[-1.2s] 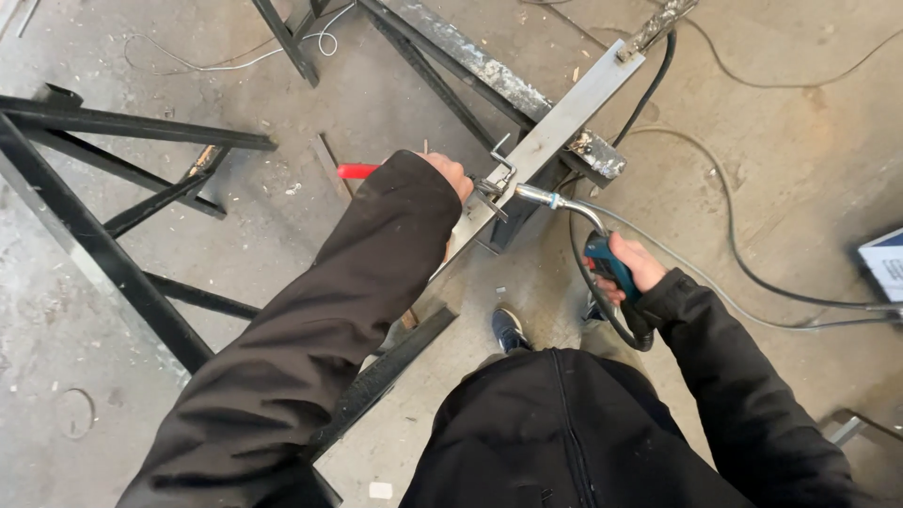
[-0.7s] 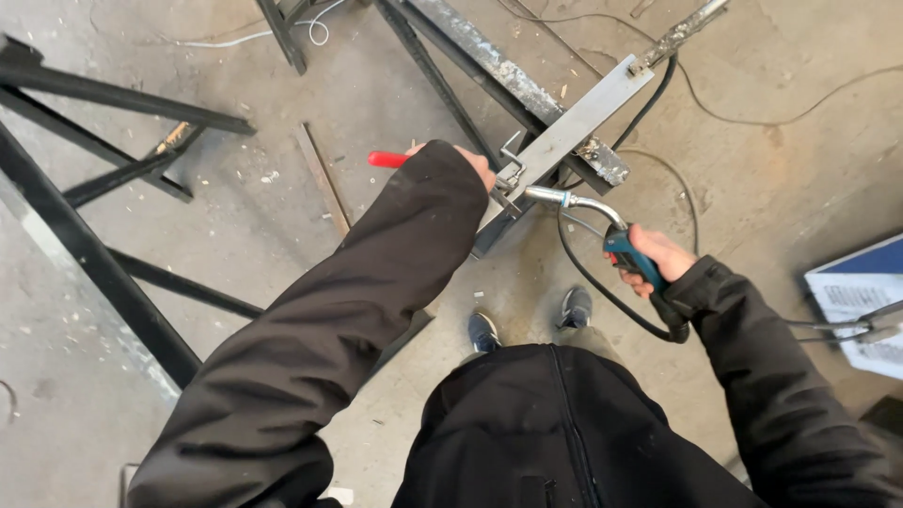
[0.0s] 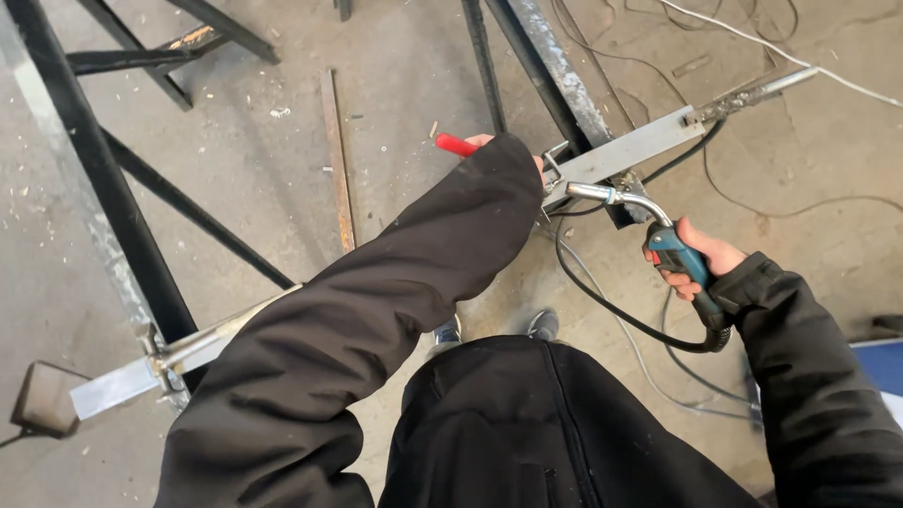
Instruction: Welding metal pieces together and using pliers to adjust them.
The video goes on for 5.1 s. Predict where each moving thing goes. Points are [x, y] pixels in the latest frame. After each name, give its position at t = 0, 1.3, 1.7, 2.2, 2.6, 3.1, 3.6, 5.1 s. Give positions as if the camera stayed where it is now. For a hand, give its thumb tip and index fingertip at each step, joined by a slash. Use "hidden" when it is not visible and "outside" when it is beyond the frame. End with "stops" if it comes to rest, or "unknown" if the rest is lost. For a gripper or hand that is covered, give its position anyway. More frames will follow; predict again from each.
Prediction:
MIG welding torch with blue handle: [665, 240] [775, 253] [882, 303] [865, 312] [729, 235] [647, 206] [642, 205] [629, 220]
red-handled pliers: [476, 151] [452, 158] [429, 198] [419, 201] [462, 163] [462, 158] [457, 168] [451, 181]
left hand: [505, 205]/[507, 188] [472, 236]/[471, 216] [468, 237]/[470, 217] [455, 230]/[456, 221] [503, 189]/[490, 185] [495, 176]/[489, 176] [494, 176]/[487, 175] [468, 165]/[472, 144]
right hand: [684, 216]/[651, 257] [813, 261]/[734, 276] outside/[799, 291] [883, 322]/[797, 297] [740, 253]/[722, 249] [657, 192]/[651, 224] [652, 189]/[647, 221] [640, 204]/[630, 243]

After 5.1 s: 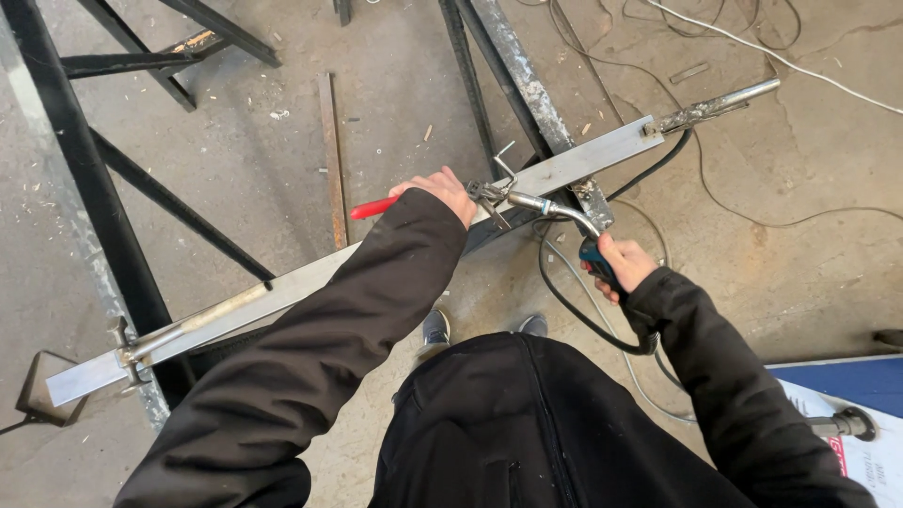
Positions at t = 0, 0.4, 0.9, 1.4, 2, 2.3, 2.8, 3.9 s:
MIG welding torch with blue handle: [593, 247] [585, 253] [567, 276] [537, 275] [521, 287] [525, 285] stops
red-handled pliers: [415, 199] [410, 198] [415, 210] [403, 210] [396, 219] [399, 219] [402, 218] [404, 224]
left hand: [433, 183]/[436, 163] [433, 191]/[441, 166] [428, 201]/[430, 175] [411, 203]/[415, 175] [409, 211]/[412, 182] [409, 212]/[412, 182] [410, 213]/[413, 183] [413, 219]/[415, 188]
right hand: [602, 232]/[593, 271] [594, 238]/[588, 278] [555, 272]/[558, 302] [519, 276]/[529, 304] [512, 286]/[510, 308] stops

